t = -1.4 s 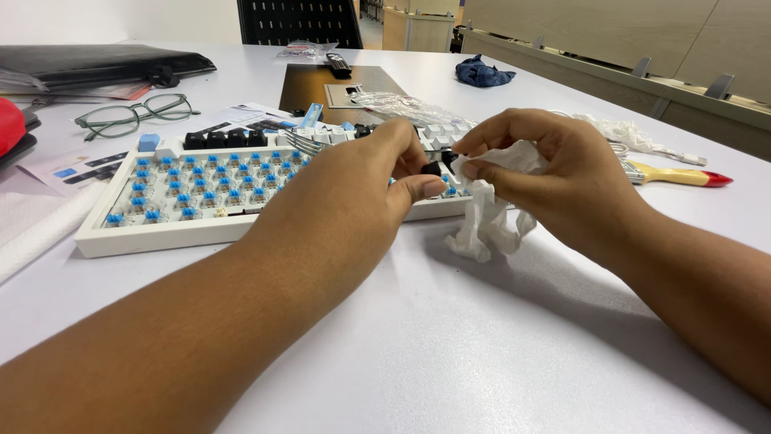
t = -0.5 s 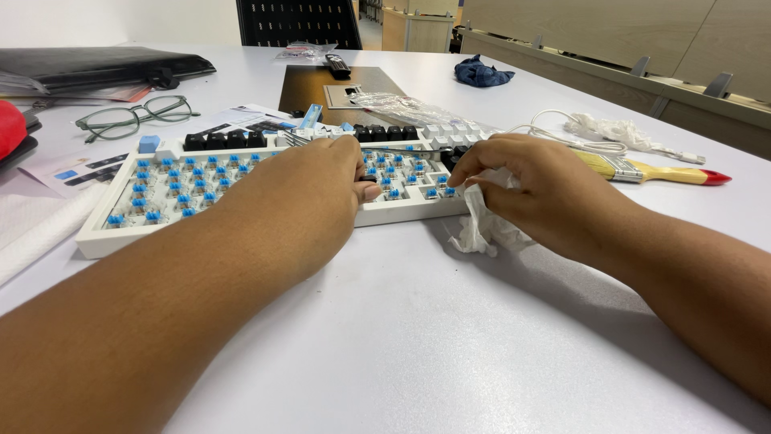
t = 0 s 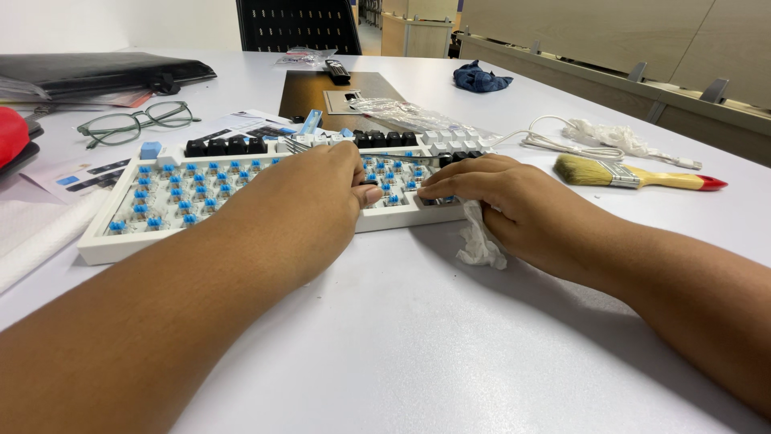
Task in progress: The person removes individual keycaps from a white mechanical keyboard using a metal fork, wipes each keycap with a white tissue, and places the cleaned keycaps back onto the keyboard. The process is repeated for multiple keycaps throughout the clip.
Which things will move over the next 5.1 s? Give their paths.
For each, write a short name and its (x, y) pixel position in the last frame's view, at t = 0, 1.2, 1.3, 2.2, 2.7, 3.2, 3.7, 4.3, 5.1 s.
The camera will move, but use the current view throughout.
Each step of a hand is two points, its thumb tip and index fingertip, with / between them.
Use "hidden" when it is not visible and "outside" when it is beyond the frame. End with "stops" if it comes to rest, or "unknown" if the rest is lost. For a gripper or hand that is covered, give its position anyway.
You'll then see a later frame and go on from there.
white mechanical keyboard: (318, 189) (321, 192) (322, 192) (322, 194) (348, 212) stops
crumpled white tissue: (479, 239) (481, 245) (482, 244) (487, 246) (507, 256) (494, 291) (489, 283) (454, 300) (499, 262)
black keycap: (369, 183) hidden hidden hidden hidden hidden hidden hidden (361, 168)
left hand: (385, 192)/(350, 212) (342, 150)/(329, 167) (352, 152)/(335, 166) (346, 175)/(322, 183) (393, 166)/(371, 191) (349, 137)/(331, 154) (349, 144)/(328, 160) (359, 150)/(334, 166) (371, 180)/(343, 189)
right hand: (479, 203)/(422, 194) (458, 201)/(425, 201) (457, 205)/(423, 203) (463, 198)/(435, 199) (478, 191)/(490, 216) (456, 226)/(386, 236) (445, 212)/(374, 221) (407, 229)/(327, 244) (440, 205)/(401, 207)

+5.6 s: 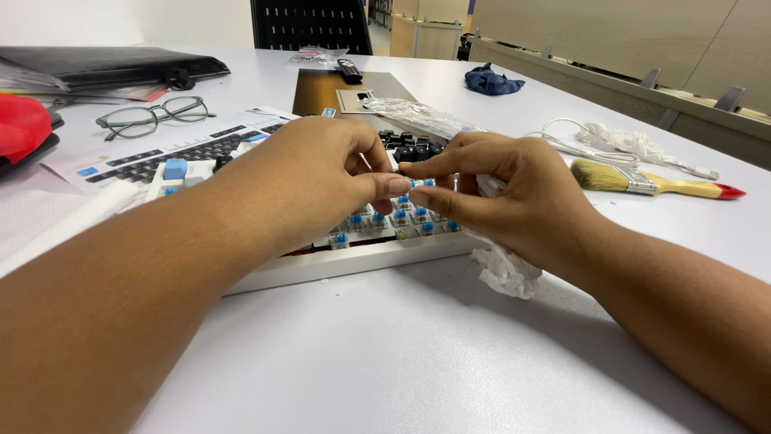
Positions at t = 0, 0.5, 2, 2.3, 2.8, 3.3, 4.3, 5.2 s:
crumpled white tissue: (504, 263) (473, 226) (487, 236) (484, 241) (492, 232) (491, 223) (481, 252) (481, 245)
black keycap: (399, 174) hidden hidden hidden (413, 163) (414, 168) hidden hidden
left hand: (412, 190)/(381, 196) (420, 192)/(388, 200) (415, 180)/(389, 182) (407, 194)/(386, 185) (425, 179)/(406, 171) (422, 190)/(410, 168) (434, 207)/(399, 214) (422, 174)/(402, 180)
right hand: (420, 201)/(408, 180) (485, 204)/(457, 136) (431, 183)/(432, 175) (424, 195)/(424, 193) (435, 181)/(438, 162) (437, 167)/(433, 171) (428, 207)/(424, 193) (429, 193)/(434, 180)

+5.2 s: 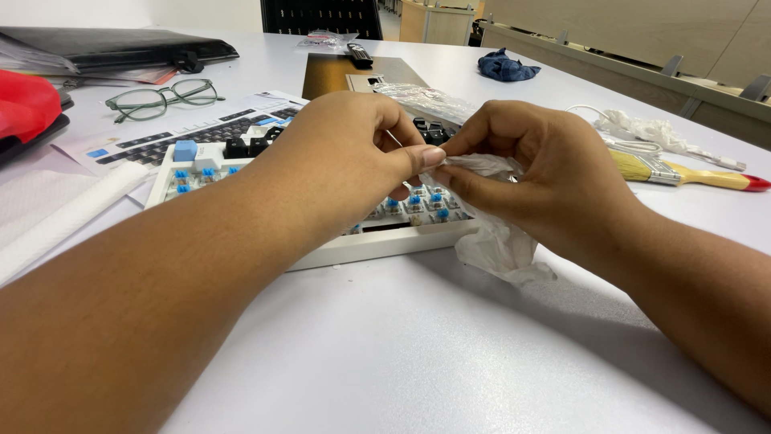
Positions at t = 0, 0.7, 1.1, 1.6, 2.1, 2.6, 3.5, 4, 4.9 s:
crumpled white tissue: (496, 235) (495, 225) (500, 219) (504, 218) (507, 217) (506, 222) (496, 219) (497, 221) (492, 226)
left hand: (438, 161)/(416, 167) (438, 157)/(424, 159) (434, 158)/(424, 162) (440, 152)/(426, 159) (441, 149)/(424, 151) (432, 139)/(419, 143) (442, 140)/(422, 145) (454, 143)/(428, 152) (440, 142)/(423, 142)
right hand: (445, 180)/(449, 167) (449, 163)/(448, 151) (454, 159)/(450, 150) (456, 152)/(456, 142) (459, 148)/(460, 138) (455, 153)/(450, 146) (462, 146)/(449, 120) (461, 145)/(458, 143) (461, 156)/(456, 145)

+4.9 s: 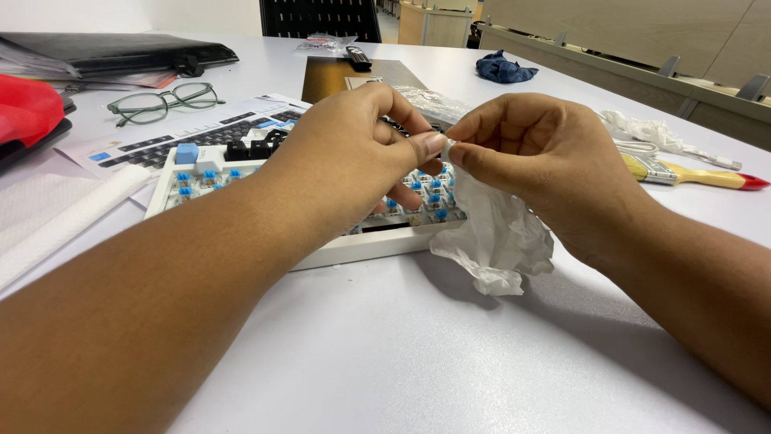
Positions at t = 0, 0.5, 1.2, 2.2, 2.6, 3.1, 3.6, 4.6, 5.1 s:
crumpled white tissue: (492, 227) (505, 228) (504, 225) (508, 227) (507, 224) (510, 228) (504, 218) (445, 116) (445, 116)
metal fork: hidden hidden hidden hidden hidden hidden (414, 163) (437, 144) (492, 109)
black keycap: hidden hidden hidden (433, 157) (436, 136) (358, 113) (290, 92) hidden hidden
left hand: (439, 143)/(422, 143) (444, 155)/(425, 152) (450, 157)/(428, 150) (441, 178)/(428, 148) (448, 154)/(430, 138) (444, 157)/(430, 151) (297, 110)/(285, 82) (362, 124)/(375, 127) (384, 130)/(378, 121)
right hand: (459, 156)/(454, 145) (458, 160)/(452, 150) (460, 156)/(458, 145) (457, 163)/(454, 159) (461, 158)/(462, 151) (462, 160)/(463, 158) (460, 149)/(464, 146) (521, 103)/(504, 86) (531, 70)/(507, 92)

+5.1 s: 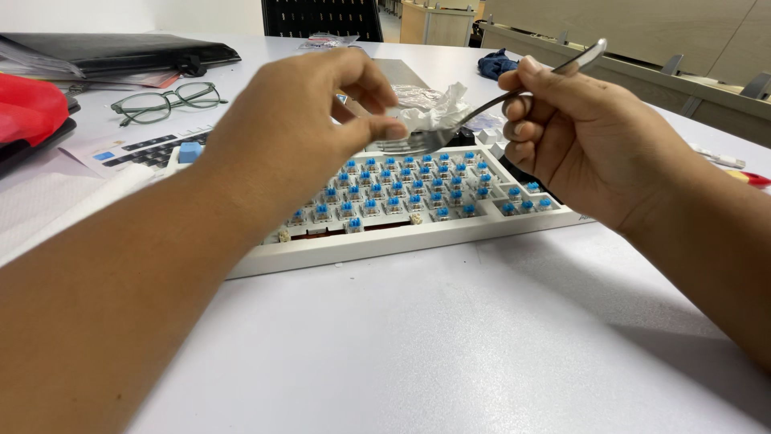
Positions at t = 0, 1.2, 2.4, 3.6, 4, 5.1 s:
white mechanical keyboard: (378, 195) (378, 195) (394, 191) stops
metal fork: (496, 102) (594, 93) (585, 93) (536, 93) (488, 119) (408, 165)
black keycap: (524, 178) (524, 178) (524, 178) (524, 178) (515, 184) (486, 131)
left hand: (386, 125)/(381, 116) (314, 155)/(306, 136) (383, 156)/(368, 145) (418, 168)/(408, 123) (406, 177)/(399, 149) (343, 174)/(340, 147)
right hand: (536, 62)/(512, 85) outside/(627, 50) (586, 55)/(574, 101) (553, 63)/(532, 83) (496, 109)/(473, 117) (479, 143)/(471, 129)

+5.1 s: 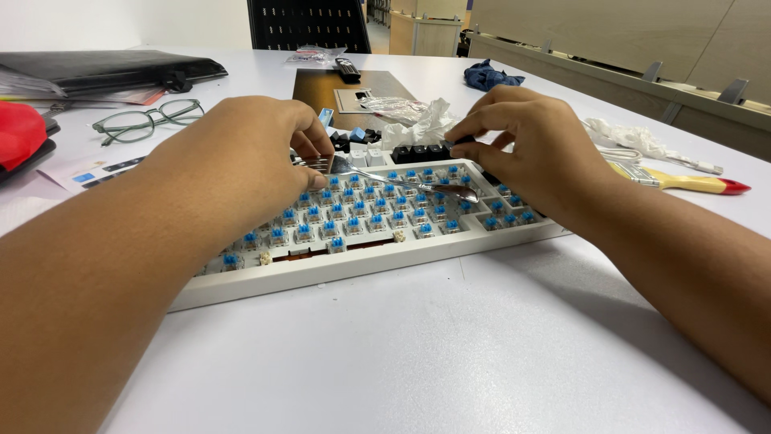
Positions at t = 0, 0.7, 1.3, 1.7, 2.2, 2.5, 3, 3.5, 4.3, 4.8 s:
crumpled white tissue: (422, 125) (397, 136) (392, 173) (418, 164) (416, 181) (446, 143) (480, 181) (478, 209) (516, 222) (513, 210)
metal fork: (385, 180) (394, 184) (414, 191) stops
black keycap: (464, 142) (434, 151) (439, 170) (444, 154) (429, 145) (411, 126) (427, 156) (415, 137) (417, 127) (425, 131)
left hand: (324, 188)/(321, 161) (324, 190)/(322, 170) (328, 179)/(316, 175) (455, 148)/(407, 105) (434, 162)/(423, 142) (413, 141)/(406, 118) (433, 175)/(445, 150) (431, 149)/(415, 120) (426, 149)/(412, 109) (435, 147)/(421, 121)
right hand: (459, 154)/(451, 140) (433, 163)/(420, 151) (436, 187)/(428, 169) (452, 141)/(442, 137) (459, 143)/(439, 144) (461, 156)/(457, 108) (462, 144)/(482, 130) (439, 174)/(438, 157) (452, 148)/(450, 145) (470, 140)/(480, 121)

